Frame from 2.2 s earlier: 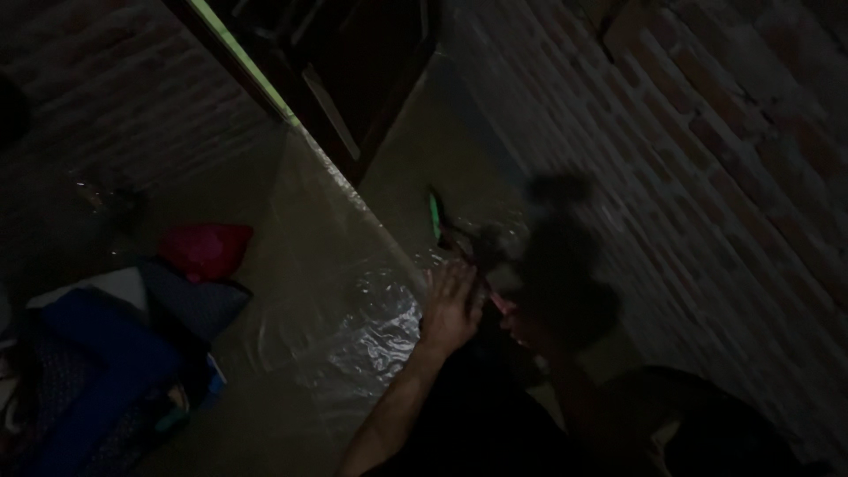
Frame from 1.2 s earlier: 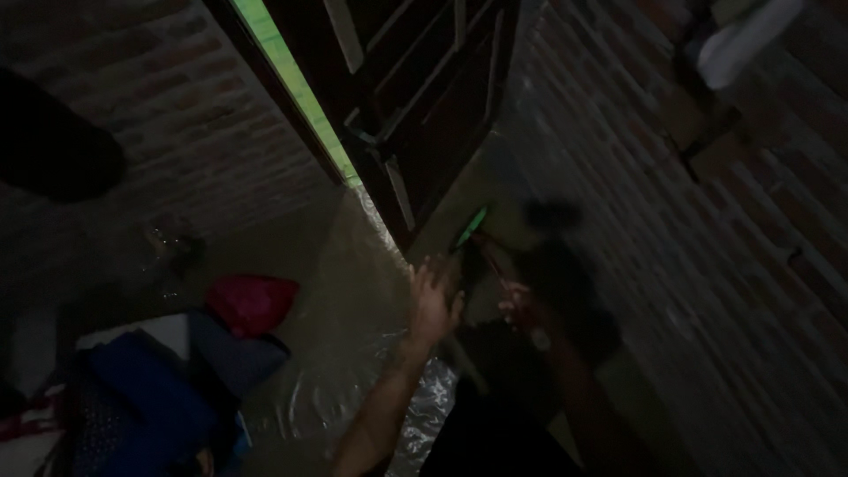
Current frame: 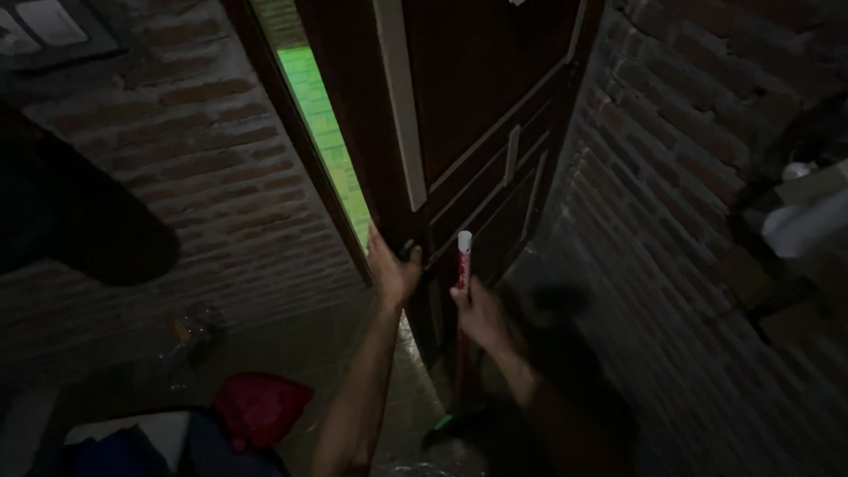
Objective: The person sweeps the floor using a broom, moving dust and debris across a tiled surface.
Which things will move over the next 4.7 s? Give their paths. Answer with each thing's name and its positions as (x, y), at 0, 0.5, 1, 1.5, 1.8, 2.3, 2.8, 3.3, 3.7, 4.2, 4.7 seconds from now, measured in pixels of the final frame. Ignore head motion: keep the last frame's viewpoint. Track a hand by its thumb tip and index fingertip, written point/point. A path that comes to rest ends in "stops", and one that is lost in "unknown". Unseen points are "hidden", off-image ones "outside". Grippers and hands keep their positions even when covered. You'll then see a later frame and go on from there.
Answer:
broom with red handle and green head: (462, 344) (486, 357) (562, 403) (681, 460) outside outside outside outside outside (599, 358) (609, 368)
dark brown wooden door: (470, 152) (487, 170) (561, 206) (631, 231) (647, 229) (662, 247) stops
left hand: (415, 247)/(369, 218) (434, 256)/(403, 238) (554, 304)/(526, 296) (713, 334)/(678, 314) (765, 343)/(729, 320) (735, 415)/(743, 377) outside/(578, 459) outside/(561, 451) (562, 476)/(558, 441) (590, 402)/(581, 376) (648, 350)/(641, 321)
right hand: (454, 288)/(461, 283) (484, 308)/(486, 306) (565, 350)/(583, 326) (690, 425)/(685, 415) (740, 466)/(739, 458) outside outside outside outside (623, 405)/(621, 405) (629, 387)/(630, 399)

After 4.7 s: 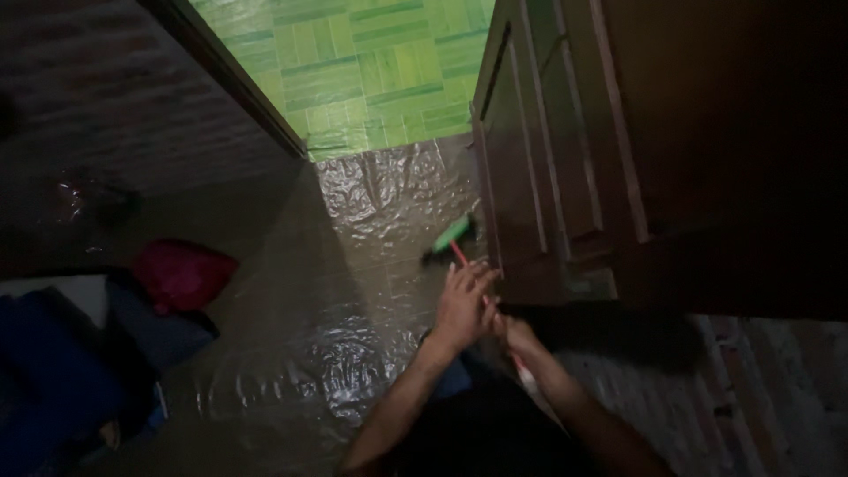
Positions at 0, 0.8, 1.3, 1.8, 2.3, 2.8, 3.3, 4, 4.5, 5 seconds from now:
broom with red handle and green head: (482, 291) (491, 270) (485, 297) (446, 195) (340, 238) (419, 355) (436, 207) (411, 228) (446, 406) (416, 278)
left hand: (495, 301)/(497, 271) (446, 277)/(444, 248) (442, 269)/(442, 239) (407, 256)/(401, 228) (382, 224)/(362, 201) (385, 243)/(360, 231) (396, 254)/(371, 242) (414, 301)/(385, 293) (425, 353)/(395, 352) (439, 361)/(411, 359)
right hand: (496, 312)/(493, 323) (504, 323)/(498, 315) (500, 322)/(496, 327) (455, 231)/(450, 226) (426, 249)/(407, 241) (449, 318)/(455, 321) (464, 188)/(477, 188) (467, 223)/(458, 220) (475, 349)/(475, 347) (452, 269)/(462, 269)

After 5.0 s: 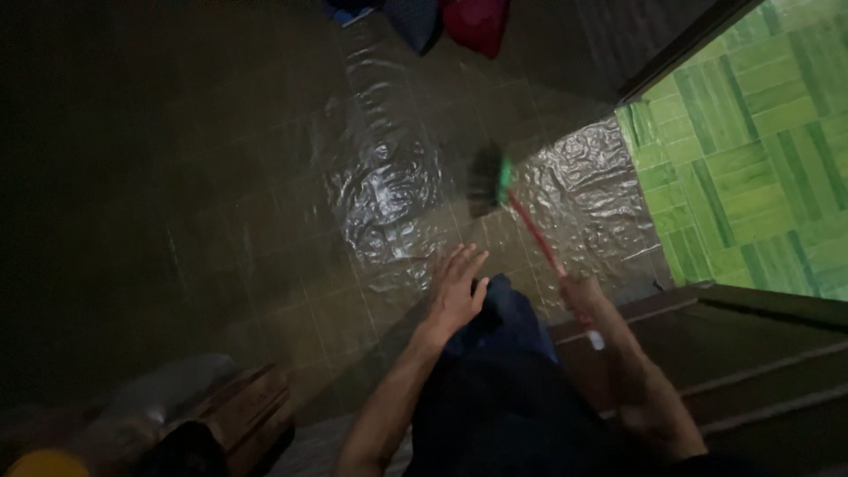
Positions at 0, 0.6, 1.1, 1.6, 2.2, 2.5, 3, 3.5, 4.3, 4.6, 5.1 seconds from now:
broom with red handle and green head: (541, 242) (507, 243) (424, 210) (581, 194) (409, 196) (363, 175) (485, 127) (475, 125) (533, 64) (587, 67) (600, 49)
left hand: (485, 280)/(483, 251) (485, 264)/(482, 234) (469, 235)/(459, 210) (521, 208)/(520, 178) (474, 161)/(472, 130) (423, 144)/(416, 116) (415, 114)/(417, 83) (437, 92)/(445, 61) (502, 14)/outside outside outside
right hand: (557, 280)/(557, 290) (539, 301)/(535, 294) (453, 231)/(447, 235) (589, 229)/(586, 230) (468, 239)/(466, 243) (396, 181)/(394, 187) (497, 150)/(493, 168) (490, 180)/(487, 184) (549, 91)/(536, 89) (580, 108)/(573, 117) (591, 76)/(589, 75)

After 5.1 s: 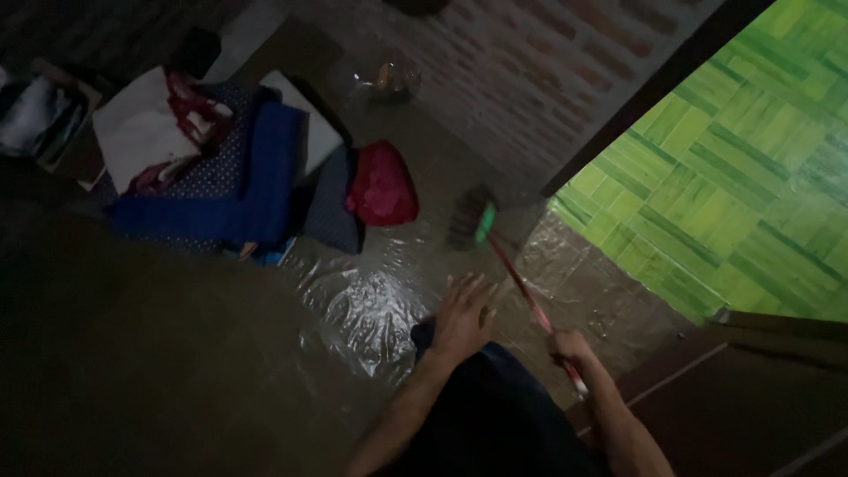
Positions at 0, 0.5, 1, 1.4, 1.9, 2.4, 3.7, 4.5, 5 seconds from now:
broom with red handle and green head: (526, 294) (478, 234) (520, 239) (551, 271) (574, 279) (641, 275) (677, 295) (688, 321) (714, 313)
left hand: (493, 311)/(494, 282) (494, 258)/(500, 232) (488, 228)/(501, 202) (533, 237)/(554, 216) (594, 247)/(623, 227) (649, 256)/(678, 236) (708, 280)/(750, 267) (713, 299)/(762, 289) (726, 302)/(772, 295)
right hand: (535, 329)/(531, 322) (504, 296)/(501, 286) (521, 275)/(516, 276) (531, 322)/(536, 314) (572, 320)/(567, 318) (627, 327)/(631, 314) (669, 346)/(671, 331) (679, 375)/(676, 364) (685, 360)/(682, 354)

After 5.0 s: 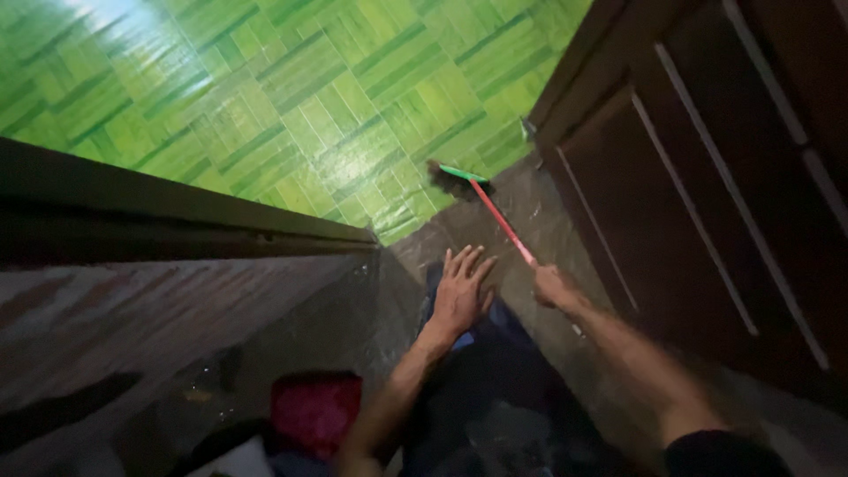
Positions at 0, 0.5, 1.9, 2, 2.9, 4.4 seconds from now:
broom with red handle and green head: (511, 235) (547, 252) (513, 200) (514, 203) (567, 344) (510, 132)
left hand: (492, 291)/(495, 258) (514, 259)/(528, 229) (501, 232)/(521, 202) (501, 231)/(523, 201) (541, 279)/(573, 256) (471, 157)/(470, 119)
right hand: (546, 284)/(541, 278) (558, 331)/(557, 314) (518, 249)/(519, 232) (518, 259)/(523, 243) (555, 370)/(554, 358) (511, 159)/(509, 155)

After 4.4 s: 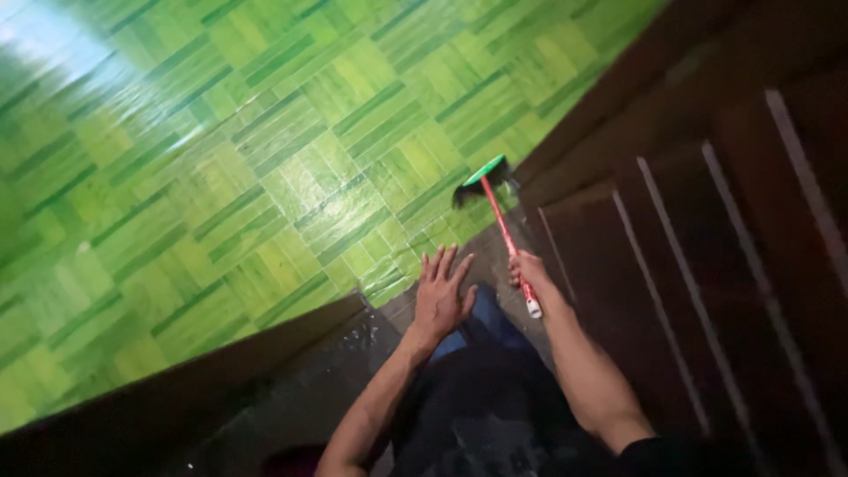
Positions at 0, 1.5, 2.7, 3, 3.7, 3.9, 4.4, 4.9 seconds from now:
broom with red handle and green head: (505, 232) (510, 196) (409, 287) (358, 301) (424, 187) (375, 223) (358, 201) (445, 119)
left hand: (475, 289)/(472, 253) (455, 283)/(431, 259) (439, 339)/(412, 319) (408, 318)/(382, 299) (382, 235)/(356, 217) (371, 229)/(346, 212) (366, 219)/(341, 204) (393, 179)/(368, 155)
right hand: (507, 259)/(506, 255) (550, 232)/(539, 219) (463, 308)/(446, 292) (391, 301)/(385, 301) (469, 207)/(458, 195) (436, 227)/(420, 221) (395, 205)/(391, 209) (475, 145)/(471, 146)

